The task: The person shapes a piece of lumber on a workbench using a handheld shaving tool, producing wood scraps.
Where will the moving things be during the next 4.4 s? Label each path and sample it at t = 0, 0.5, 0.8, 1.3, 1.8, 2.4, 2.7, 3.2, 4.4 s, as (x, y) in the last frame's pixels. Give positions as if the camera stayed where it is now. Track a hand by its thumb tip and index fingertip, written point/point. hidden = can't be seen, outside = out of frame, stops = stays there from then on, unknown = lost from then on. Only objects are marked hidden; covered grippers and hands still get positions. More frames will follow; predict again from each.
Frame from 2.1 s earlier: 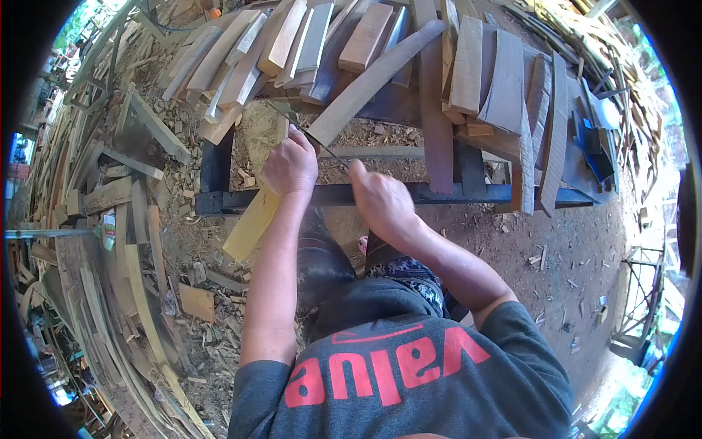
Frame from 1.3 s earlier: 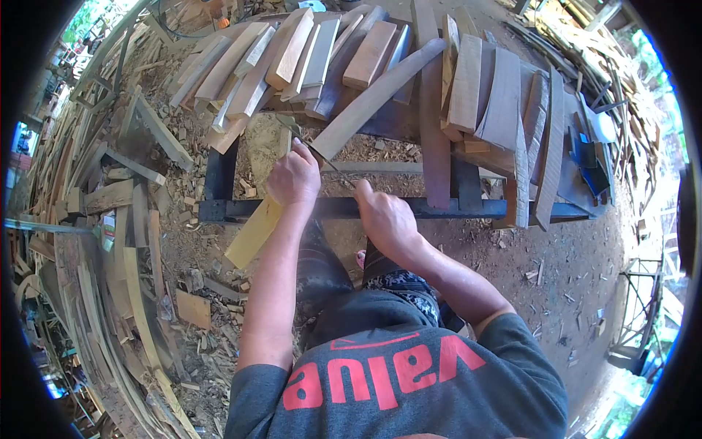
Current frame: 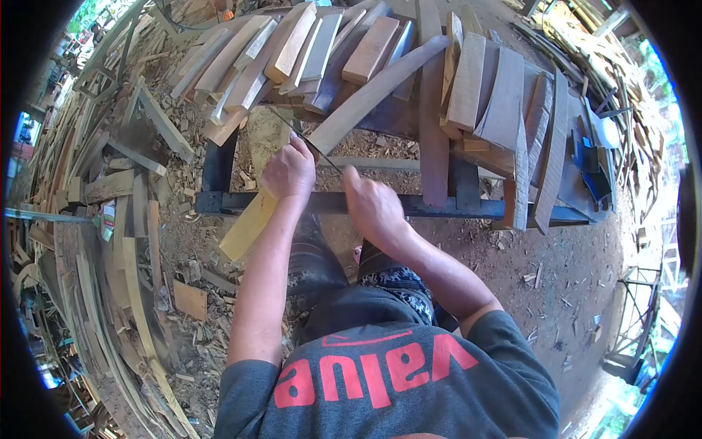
hand saw: (316, 149) (310, 144) (322, 156) (311, 145) (309, 143) (322, 156) (304, 138) stops
right hand: (355, 194)/(357, 186) (349, 187)/(351, 178) (359, 196)/(363, 193) (351, 185)/(351, 178) (342, 179)/(347, 173) (364, 200)/(362, 188) (341, 180)/(343, 169) (348, 182)/(345, 174) (351, 181)/(350, 173)

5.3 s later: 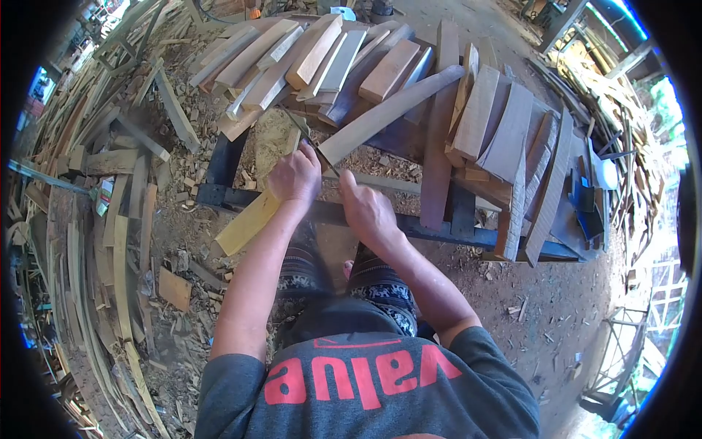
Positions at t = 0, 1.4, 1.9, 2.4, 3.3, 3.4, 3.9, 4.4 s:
hand saw: (318, 151) (329, 166) (331, 169) (328, 163) (318, 153) (316, 150) (318, 152) (330, 168)
right hand: (354, 199)/(353, 190) (360, 211)/(361, 201) (363, 214)/(362, 205) (362, 213)/(361, 204) (357, 202)/(356, 194) (352, 197)/(353, 189) (352, 197)/(353, 189) (360, 210)/(360, 201)

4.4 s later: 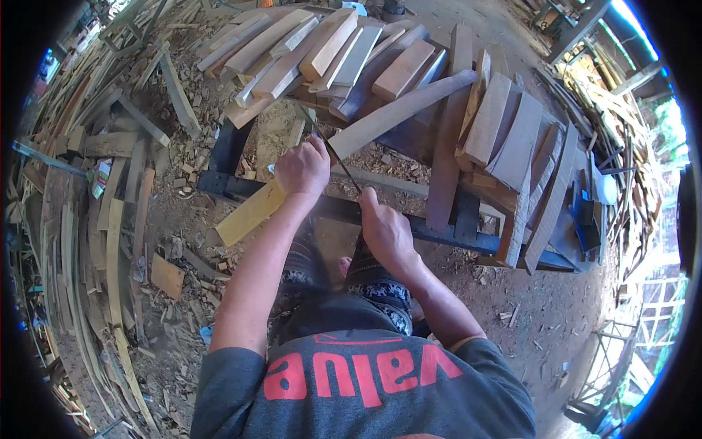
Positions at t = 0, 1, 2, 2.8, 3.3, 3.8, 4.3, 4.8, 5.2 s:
hand saw: (340, 164) (330, 149) (336, 165) (340, 169) (343, 169) (332, 158) (327, 148) (326, 148) (329, 154)
long pale wooden plank: (352, 138) (349, 140) (341, 144) stops
right hand: (368, 207)/(368, 199) (353, 188)/(356, 182) (356, 205)/(363, 200) (360, 205)/(366, 204) (362, 207)/(369, 205) (353, 194)/(360, 193) (347, 184)/(355, 184) stops

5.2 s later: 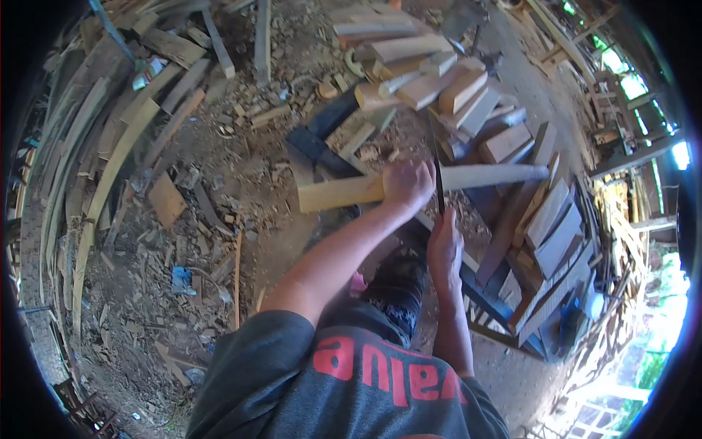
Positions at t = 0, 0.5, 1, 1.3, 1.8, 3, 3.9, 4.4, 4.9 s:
hand saw: (439, 183) (440, 188) (442, 200) (439, 181) (442, 199) (445, 182) (448, 201) (447, 196) (444, 177)
right hand: (441, 220)/(445, 222) (443, 231)/(447, 232) (445, 241)/(449, 242) (443, 224)/(447, 225) (443, 236)/(448, 236) (445, 230)/(450, 224) (447, 249)/(452, 241) (445, 243)/(450, 236) (443, 229)/(448, 221)

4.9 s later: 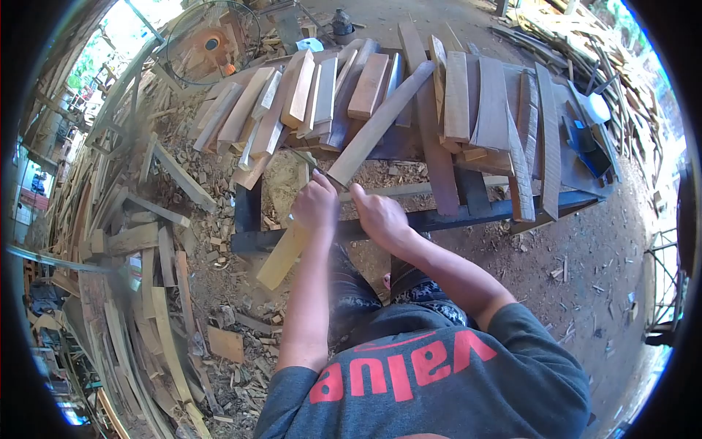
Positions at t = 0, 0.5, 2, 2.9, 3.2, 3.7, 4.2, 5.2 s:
hand saw: (329, 177) (327, 177) (334, 179) (326, 176) (367, 206) (433, 213) (407, 202) (344, 191)
left hand: (315, 173)/(321, 197) (315, 171)/(320, 195) (315, 173)/(320, 197) (316, 172)/(319, 195) (315, 171)/(317, 193) (349, 189)/(326, 174) (332, 186)/(333, 190) (317, 186)/(315, 204)
right hand: (369, 211)/(367, 202) (367, 208)/(365, 200) (374, 215)/(373, 209) (363, 208)/(363, 200) (412, 247)/(413, 240) (457, 256)/(465, 253) (439, 249)/(446, 247) (375, 221)/(383, 217)

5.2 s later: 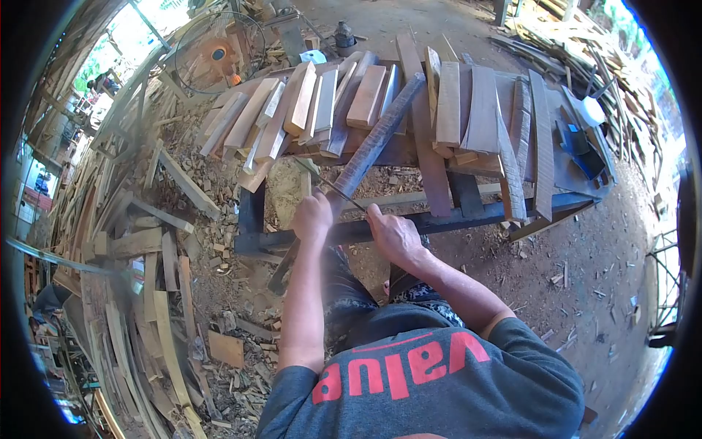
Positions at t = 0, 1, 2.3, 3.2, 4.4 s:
left hand: (317, 189)/(315, 207) (319, 179)/(317, 198) (320, 181)/(319, 199) (318, 175)/(317, 196) (311, 174)/(322, 192)

